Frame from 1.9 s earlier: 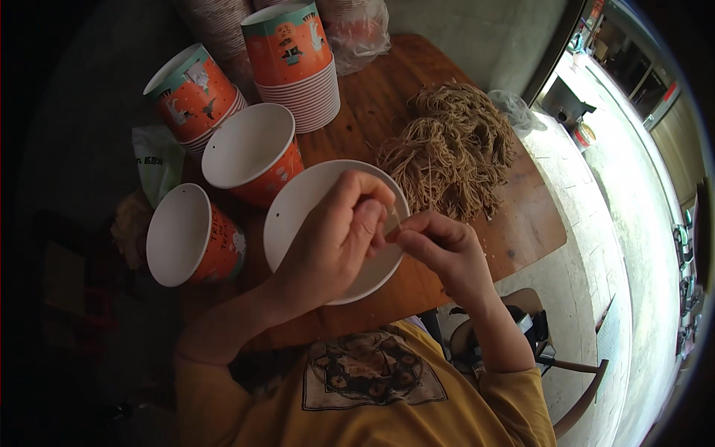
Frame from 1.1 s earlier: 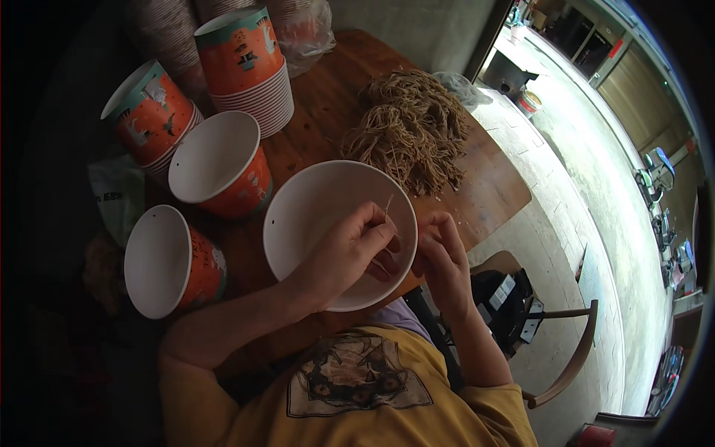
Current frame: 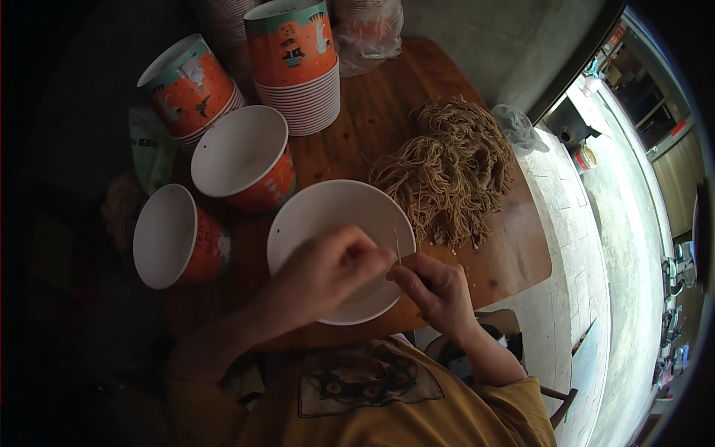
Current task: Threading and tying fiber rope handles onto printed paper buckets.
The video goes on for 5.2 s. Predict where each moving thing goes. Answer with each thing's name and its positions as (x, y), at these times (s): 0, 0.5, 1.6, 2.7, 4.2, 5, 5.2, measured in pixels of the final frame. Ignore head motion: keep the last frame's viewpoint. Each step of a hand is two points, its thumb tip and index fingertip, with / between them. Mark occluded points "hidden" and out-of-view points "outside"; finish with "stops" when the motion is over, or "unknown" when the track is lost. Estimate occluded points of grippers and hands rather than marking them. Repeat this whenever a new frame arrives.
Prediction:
strand of brown fiber rope: (398, 255) (398, 261) (397, 262) (422, 257) (417, 258) (416, 265) (415, 272)
left hand: (382, 253)/(376, 251) (357, 213)/(360, 221) (388, 275)/(391, 277) (418, 273)/(425, 278) (411, 266)/(418, 264) (409, 273)/(414, 263) (409, 274)/(411, 264)
right hand: (395, 275)/(394, 271) (393, 275)/(391, 275) (429, 311)/(416, 302) (398, 199)/(389, 191) (411, 291)/(420, 283) (421, 283)/(426, 265) (418, 288)/(425, 277)

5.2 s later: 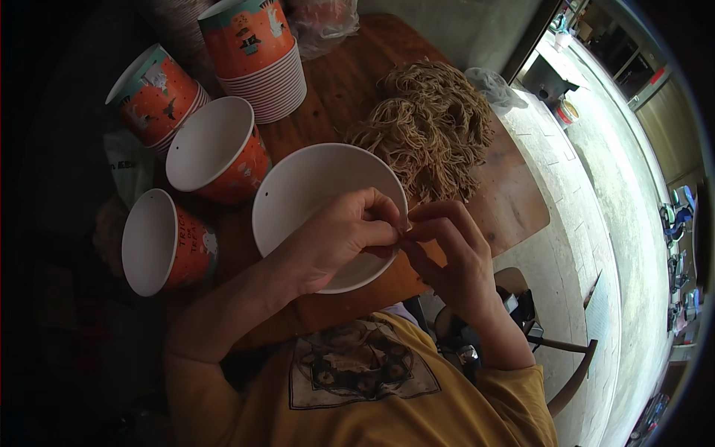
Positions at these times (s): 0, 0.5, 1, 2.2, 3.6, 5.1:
strand of brown fiber rope: (404, 228) (403, 239) (395, 239) (402, 230) (402, 238) (415, 233)
left hand: (398, 232)/(399, 221) (393, 241)/(394, 230) (390, 246)/(387, 227) (389, 234)/(395, 225) (389, 235)/(385, 219) (410, 235)/(405, 217)
right hand: (410, 246)/(415, 231) (415, 239)/(421, 230) (406, 244)/(407, 228) (405, 245)/(412, 235) (398, 245)/(410, 241) (422, 230)/(422, 229)

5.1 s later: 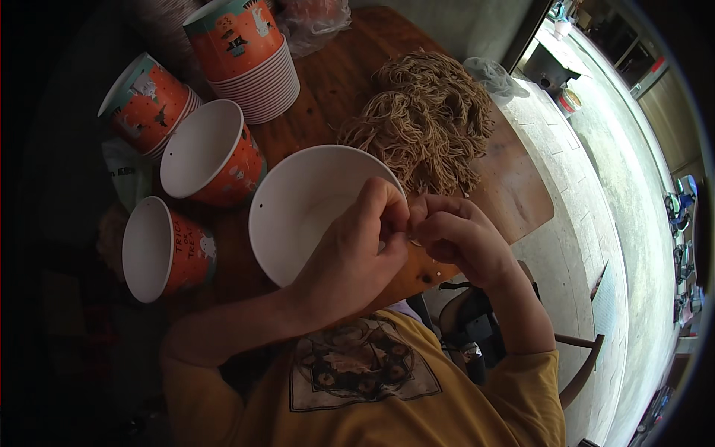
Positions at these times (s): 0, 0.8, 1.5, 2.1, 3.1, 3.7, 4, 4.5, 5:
orange printed paper bucket: (326, 220) (326, 220) (326, 220) (326, 220) (311, 227) (284, 180) (290, 202) (276, 207) (294, 183)
strand of brown fiber rope: (410, 232) (408, 237) (408, 233) (411, 235) (402, 279) (359, 221) (367, 192) (333, 196) (327, 183)
left hand: (405, 235)/(398, 217) (395, 233)/(388, 217) (398, 237)/(396, 217) (393, 230)/(396, 223) (375, 279)/(390, 258) (242, 233)/(250, 231) (218, 235)/(229, 234) (350, 242)/(339, 215) (328, 235)/(337, 197)
right hand: (418, 230)/(418, 228) (423, 224)/(419, 224) (421, 227)/(419, 228) (431, 231)/(429, 232) (423, 287)/(426, 272) (537, 219)/(518, 206) (538, 161)/(530, 146) (479, 143)/(468, 149) (377, 237)/(375, 228)

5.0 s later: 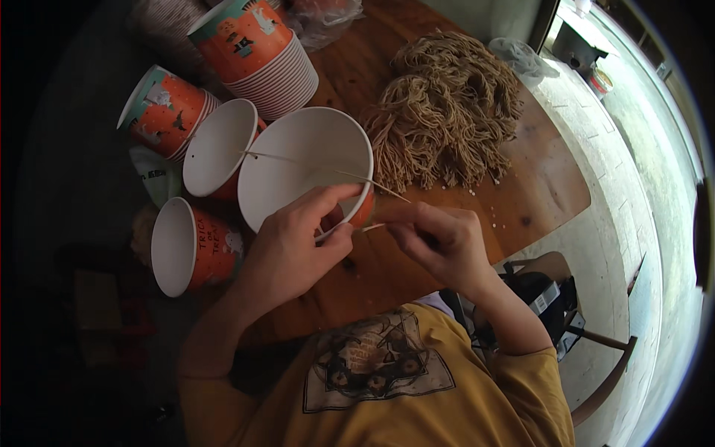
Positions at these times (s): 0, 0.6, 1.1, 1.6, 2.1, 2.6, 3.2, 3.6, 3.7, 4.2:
strand of brown fiber rope: (341, 174) (325, 171) (321, 168) (312, 165) (290, 165) (284, 175) stops
left hand: (344, 228)/(353, 188) (338, 230)/(356, 187) (348, 205)/(360, 182) (340, 178)/(341, 184) (360, 170)/(370, 173) (374, 176)/(383, 179) (376, 160)/(381, 162) (370, 151)/(373, 153) (372, 156)/(376, 158) (382, 169)/(393, 174)
right hand: (396, 229)/(393, 220) (376, 213)/(381, 208) (371, 209)/(372, 199) (385, 215)/(386, 203) (397, 185)/(404, 175) (366, 157)/(372, 153) (382, 174)/(387, 166) (380, 193)/(385, 183) (376, 194)/(382, 184) (387, 145)/(390, 138)

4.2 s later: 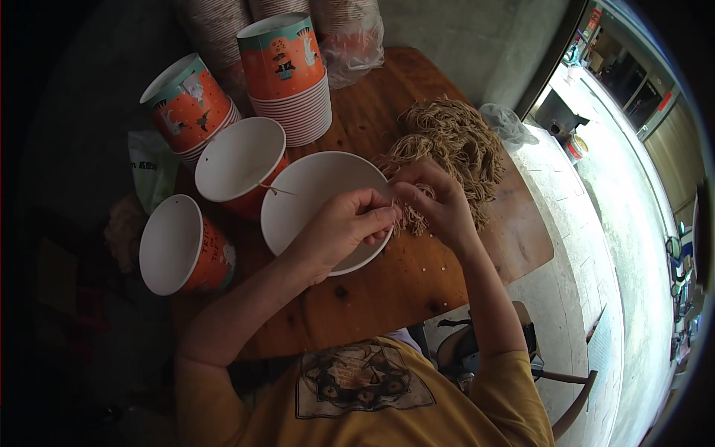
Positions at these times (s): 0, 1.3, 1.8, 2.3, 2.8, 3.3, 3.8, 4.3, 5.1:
strand of brown fiber rope: (307, 198) (298, 222) (299, 219) (299, 219) (301, 217) (319, 202) (322, 200) (321, 201) (313, 205)
left hand: (392, 211)/(398, 216) (397, 219)/(391, 208) (397, 216)/(391, 205) (395, 213)/(387, 201) (396, 217)/(390, 205) (384, 227)/(388, 212) (382, 221)/(384, 206) (380, 218)/(382, 210) (379, 211)/(375, 200)
right hand: (397, 191)/(399, 186) (408, 219)/(402, 201) (411, 218)/(409, 206) (405, 223)/(401, 207) (411, 214)/(411, 207) (404, 228)/(409, 221) (401, 228)/(405, 216) (398, 224)/(404, 214) (394, 215)/(396, 208)

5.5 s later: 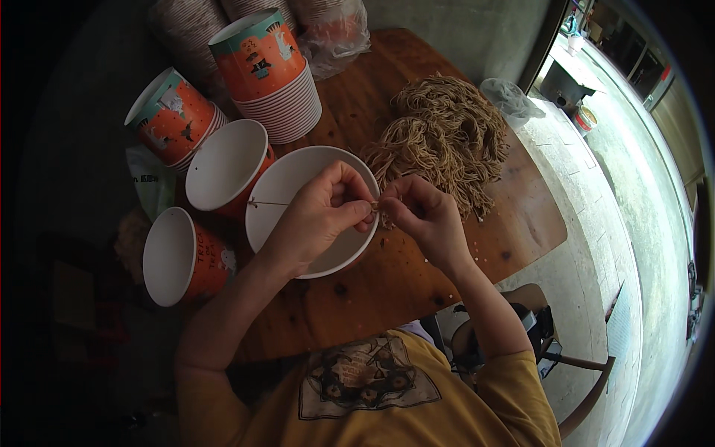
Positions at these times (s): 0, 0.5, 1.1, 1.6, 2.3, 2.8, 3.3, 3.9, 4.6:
orange printed paper bucket: (313, 211) (312, 212) (309, 209) (307, 210) (316, 212) (310, 235) (290, 276) (107, 109) (188, 100)
strand of brown fiber rope: (299, 205) (296, 205) (298, 209) (298, 211) (311, 205) (283, 229) (294, 193) hidden hidden
left hand: (369, 205)/(365, 194) (373, 200)/(363, 190) (371, 205)/(369, 191) (363, 204)/(366, 193) (375, 231)/(362, 210) (375, 249)/(362, 247) (276, 303)/(258, 296) (64, 142)/(73, 134) (146, 137)/(163, 135)
right hand: (385, 205)/(387, 200) (389, 209)/(387, 199) (384, 202)/(385, 197) (390, 198)/(388, 196) (400, 198)/(398, 194) (388, 235)/(387, 227) (372, 190)/(394, 165) (114, 98)/(144, 50) (175, 70)/(202, 71)

